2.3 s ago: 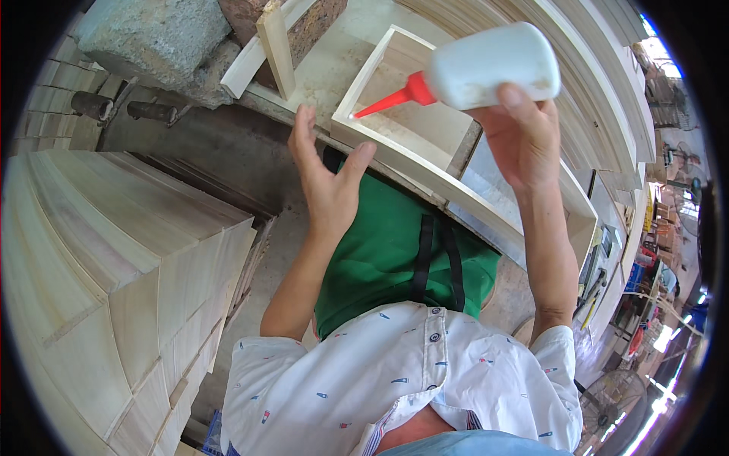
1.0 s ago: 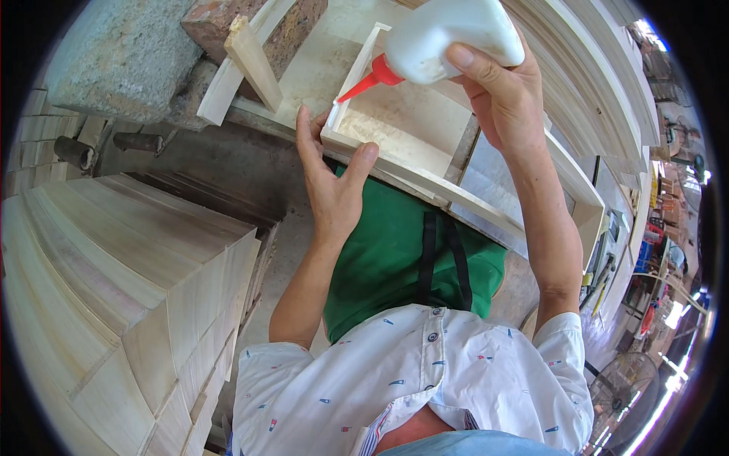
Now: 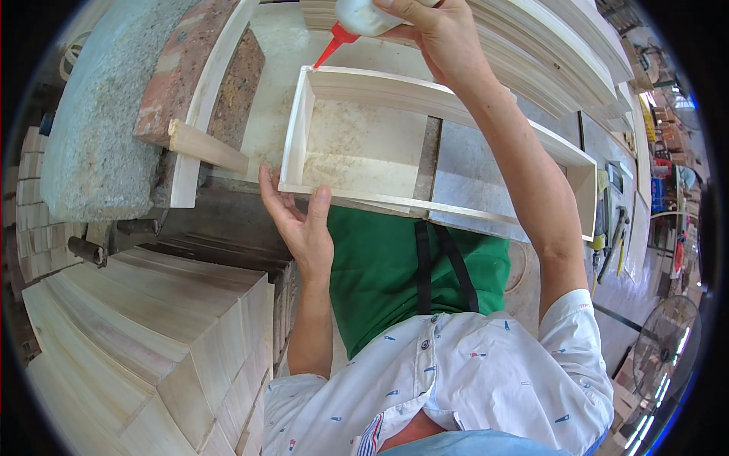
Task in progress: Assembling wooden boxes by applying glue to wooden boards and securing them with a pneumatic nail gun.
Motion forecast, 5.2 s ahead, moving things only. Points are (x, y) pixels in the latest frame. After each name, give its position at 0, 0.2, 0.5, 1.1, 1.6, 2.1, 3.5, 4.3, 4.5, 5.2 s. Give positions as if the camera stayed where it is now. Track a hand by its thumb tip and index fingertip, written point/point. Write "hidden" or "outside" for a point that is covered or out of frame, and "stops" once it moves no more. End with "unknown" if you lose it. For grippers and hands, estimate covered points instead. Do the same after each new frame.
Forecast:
white glue bottle with red nozzle: (367, 14) (380, 15) (451, 27) (576, 103) (623, 159) (638, 183) (629, 250) (378, 115) (355, 122) (487, 164)
left hand: (324, 187)/(266, 167) (323, 187)/(263, 168) (315, 185)/(263, 166) (296, 185)/(262, 162) (285, 183)/(260, 161) (278, 182)/(260, 162) (274, 176)/(261, 163) (317, 189)/(285, 159) (319, 190)/(289, 158) (314, 188)/(290, 163)
right hand: outside outside (462, 17)/outside (586, 104)/(592, 88) (629, 162)/(634, 150) (643, 185)/(645, 179) (633, 256)/(638, 246) (396, 130)/(404, 73) (345, 137)/(365, 67) (482, 185)/(514, 125)

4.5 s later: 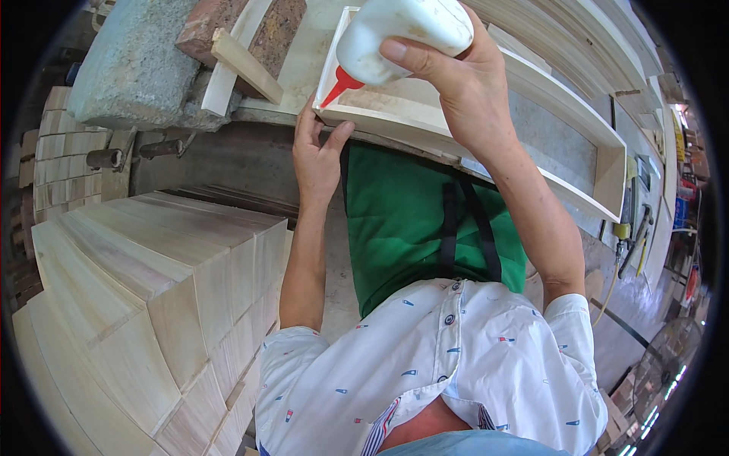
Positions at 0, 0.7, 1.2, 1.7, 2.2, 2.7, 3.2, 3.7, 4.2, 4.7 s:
white glue bottle with red nozzle: (396, 36) (513, 93) (588, 164) (624, 227) (632, 248) (626, 260) (545, 158) (538, 154) (604, 174) (632, 112)
left hand: (352, 125)/(324, 93) (347, 123)/(325, 98) (334, 122)/(314, 97) (321, 118)/(306, 99) (314, 116)/(295, 100) (287, 132)/(259, 110) (580, 218)/(565, 125) (572, 199)/(565, 107) (586, 220)/(586, 145) (426, 190)/(426, 166)
right hand: (387, 44)/outside (518, 114)/(546, 67) (596, 184)/(623, 157) (633, 240)/(650, 231) (644, 260)/(656, 261) (646, 279)/(646, 269) (598, 197)/(580, 161) (560, 231)/(600, 171) (620, 213)/(645, 172) (621, 116)/(628, 107)

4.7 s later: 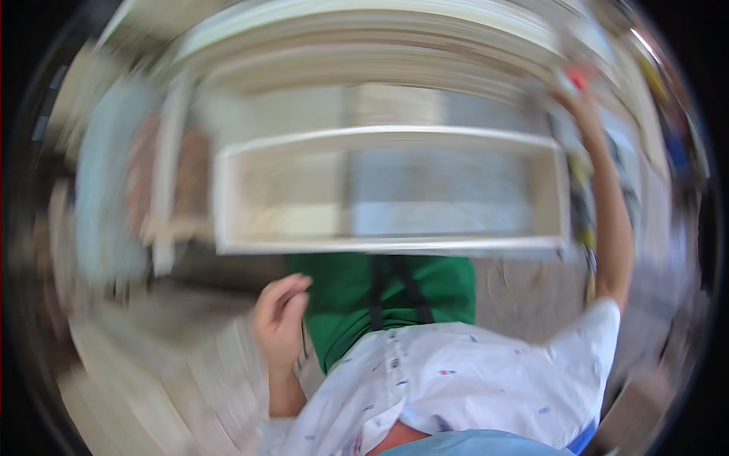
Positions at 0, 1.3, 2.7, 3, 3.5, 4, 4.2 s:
white glue bottle with red nozzle: (573, 82) hidden hidden hidden hidden (544, 91) (544, 91)
left hand: (306, 297)/(300, 279) (301, 362)/(301, 357) (283, 369)/(282, 356) (269, 399)/(264, 391) (294, 376)/(277, 361) (326, 330)/(327, 323) (315, 294)/(313, 291)
right hand: (558, 95)/(566, 79) (286, 327)/(286, 325) (269, 357)/(269, 354) (249, 387)/(249, 382) (279, 347)/(275, 347) (352, 281)/(354, 279) (395, 274)/(388, 271)

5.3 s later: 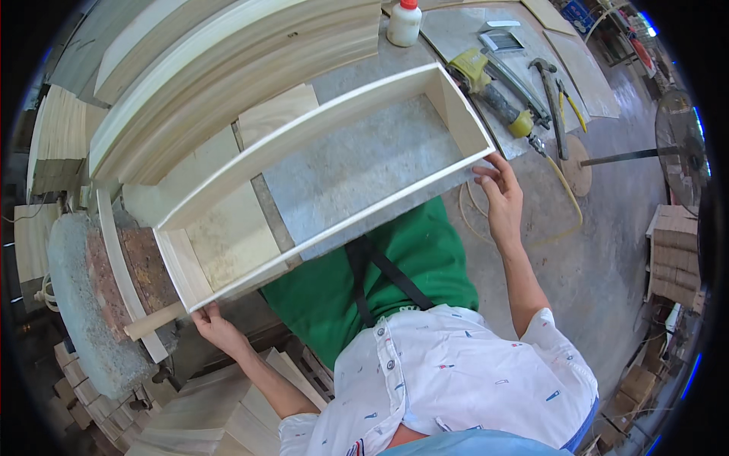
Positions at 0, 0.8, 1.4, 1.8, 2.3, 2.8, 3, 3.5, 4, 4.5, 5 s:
narrow pale wooden board: (194, 43) (199, 43) (223, 21) (376, 176) (386, 166) outside (231, 19) stops
wide pinkish plywood panel: hidden hidden hidden hidden hidden outside outside outside outside (353, 91) (371, 163)
left hand: (209, 301)/(197, 293) (92, 154)/(79, 159) (83, 190)/(73, 188) (170, 293)/(152, 282) (173, 289)/(155, 278) (81, 180)/(75, 174) (97, 168)/(90, 163) (90, 101)/(90, 108) (84, 105)/(87, 105) (108, 288)/(102, 277) (171, 292)/(163, 279)
right hand: (488, 175)/(490, 153) outside outside (492, 127)/(488, 127) (493, 120)/(490, 122) outside outside outside outside (490, 68)/(481, 63) (482, 126)/(476, 122)

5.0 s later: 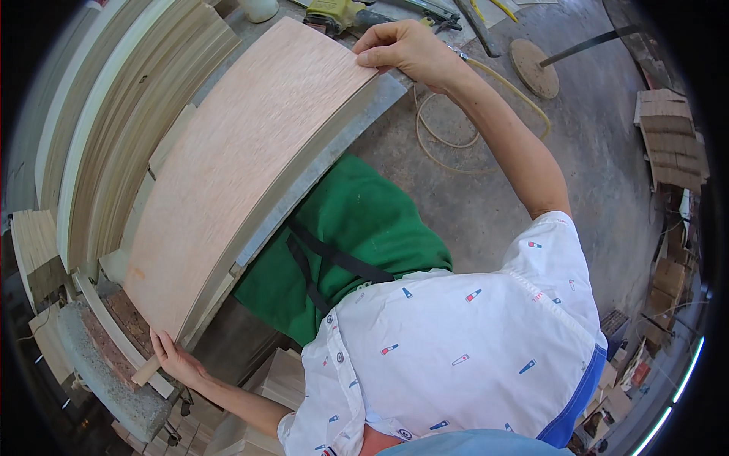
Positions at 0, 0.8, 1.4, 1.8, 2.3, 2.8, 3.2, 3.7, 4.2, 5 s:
wide pinkish plywood panel: (233, 160) (237, 158) (237, 157) (236, 157) (237, 156) (236, 156) (226, 164) (223, 172) stops
yellow-green pneumatic nail gun: (347, 15) (347, 15) (347, 15) (347, 15) (347, 15) (347, 15) (347, 15) (334, 7) (442, 61) (420, 65)
right hand: (357, 58)/(353, 56) (358, 61)/(354, 56) (359, 63)/(353, 57) (357, 65)/(353, 57) (354, 65)/(349, 60) (352, 68)/(349, 61) (361, 66)/(357, 64) (356, 10)/outside (444, 44)/(458, 49) (420, 70)/(435, 72)

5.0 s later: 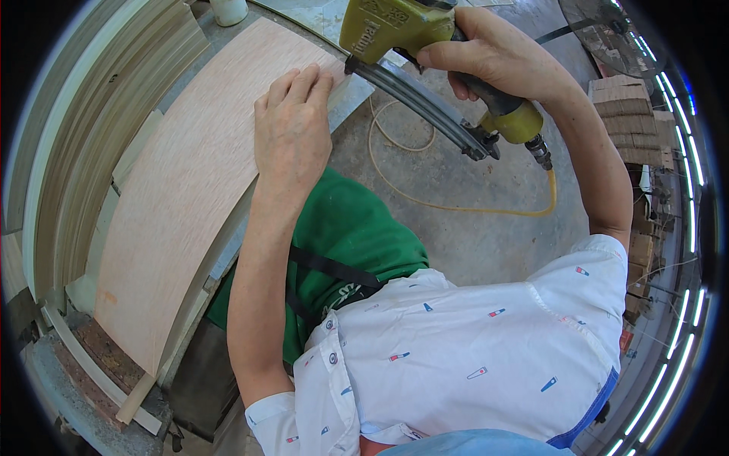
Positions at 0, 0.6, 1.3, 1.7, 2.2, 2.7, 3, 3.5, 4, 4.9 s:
wide pinkish plywood panel: (199, 180) (172, 251) stops
yellow-green pneumatic nail gun: (433, 55) (337, 106) (151, 388) (155, 408) (155, 406) (152, 397) (152, 390) (161, 357) (193, 272) (255, 196)
left hand: (316, 104)/(325, 77) (176, 354)/(150, 346) (167, 367)/(152, 357) (174, 362)/(151, 354) (174, 360)/(152, 351) (174, 360)/(153, 351) (169, 363)/(150, 354) (166, 363)/(148, 356) stops
right hand: (425, 61)/(433, 65) (366, 98)/(362, 85) (156, 399)/(149, 365) (151, 421)/(147, 396) (155, 420)/(147, 393) (152, 410)/(147, 382) (161, 402)/(151, 367) (170, 374)/(163, 328) (213, 280)/(223, 235) (292, 208)/(290, 170)

